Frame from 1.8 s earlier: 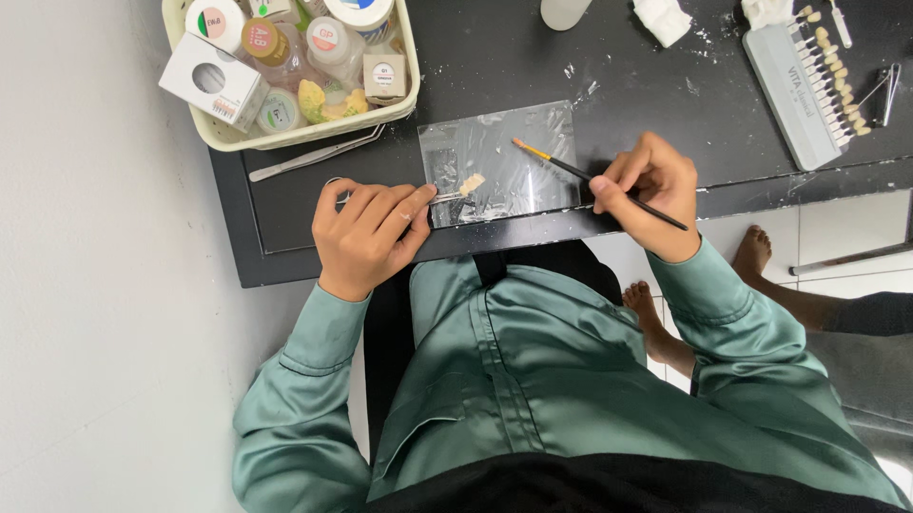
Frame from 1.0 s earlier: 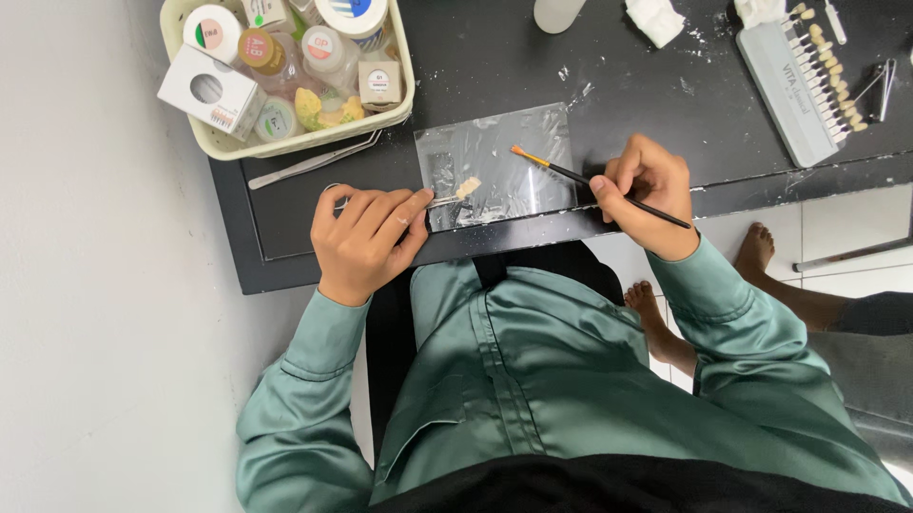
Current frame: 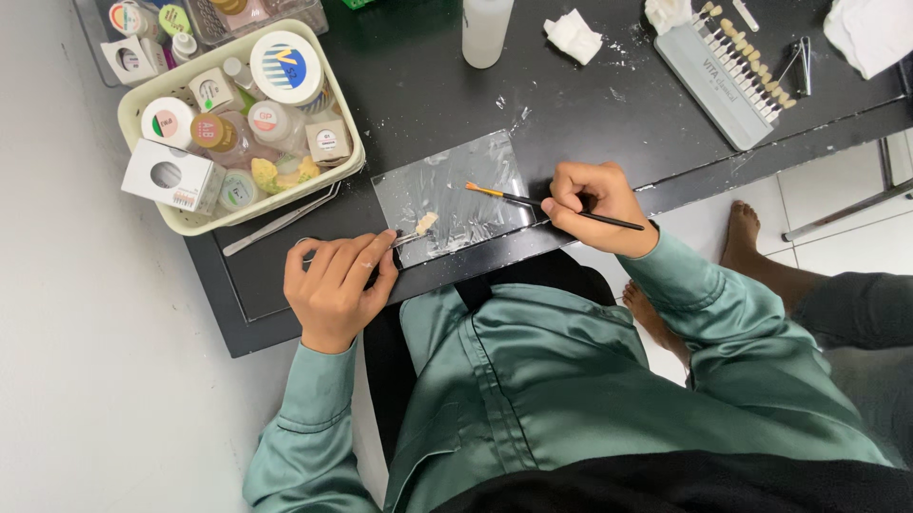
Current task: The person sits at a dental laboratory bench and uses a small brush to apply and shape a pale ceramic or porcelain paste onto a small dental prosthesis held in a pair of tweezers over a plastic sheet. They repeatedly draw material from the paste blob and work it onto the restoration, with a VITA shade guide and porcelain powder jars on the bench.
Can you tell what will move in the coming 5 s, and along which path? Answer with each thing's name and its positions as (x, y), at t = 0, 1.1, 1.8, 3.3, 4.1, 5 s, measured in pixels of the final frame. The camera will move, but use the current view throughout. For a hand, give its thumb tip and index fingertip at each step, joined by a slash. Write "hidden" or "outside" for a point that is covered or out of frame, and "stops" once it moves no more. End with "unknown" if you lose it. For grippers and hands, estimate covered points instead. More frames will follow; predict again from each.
small black-handled brush with gold ferrule: (555, 207) (540, 202) (533, 181) (524, 182) stops
left hand: (381, 241)/(388, 233) (381, 234)/(388, 225) (379, 228)/(385, 216) stops
right hand: (547, 207)/(585, 209) (540, 204)/(543, 194) (548, 190)/(563, 178) (539, 193)/(555, 184) stops

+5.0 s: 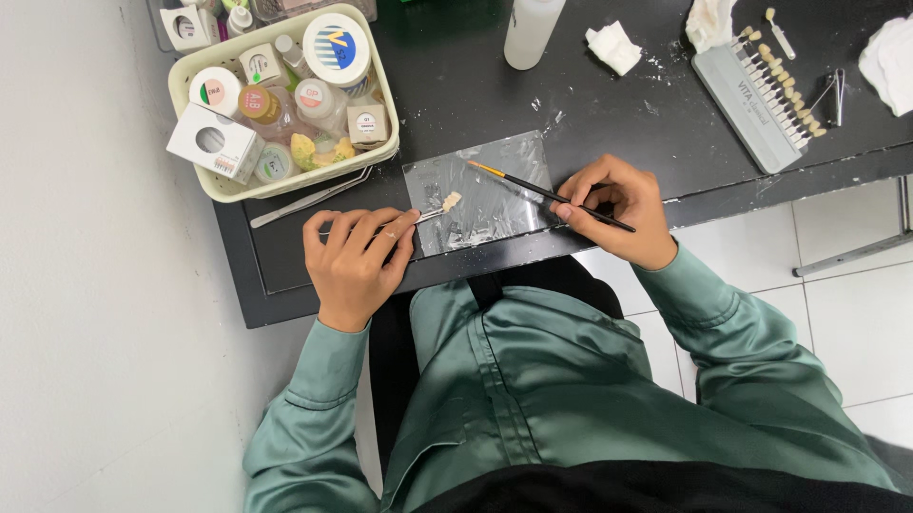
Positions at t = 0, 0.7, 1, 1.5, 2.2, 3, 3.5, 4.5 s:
small black-handled brush with gold ferrule: (551, 195) (549, 195) (549, 195) (547, 196) (550, 193) (573, 214) (602, 229) (582, 203)
left hand: (407, 223)/(411, 212) (406, 224)/(410, 213) (406, 224)/(409, 216) (406, 224)/(402, 224) (407, 224)/(401, 226) (412, 243)/(414, 220) (414, 251)/(417, 230) (404, 236)/(408, 219)
right hand: (563, 206)/(581, 200) (562, 207)/(579, 199) (562, 208)/(579, 200) (560, 207)/(578, 199) (561, 207)/(579, 197) (574, 222)/(600, 219) (604, 225)/(627, 227) (581, 202)/(605, 204)

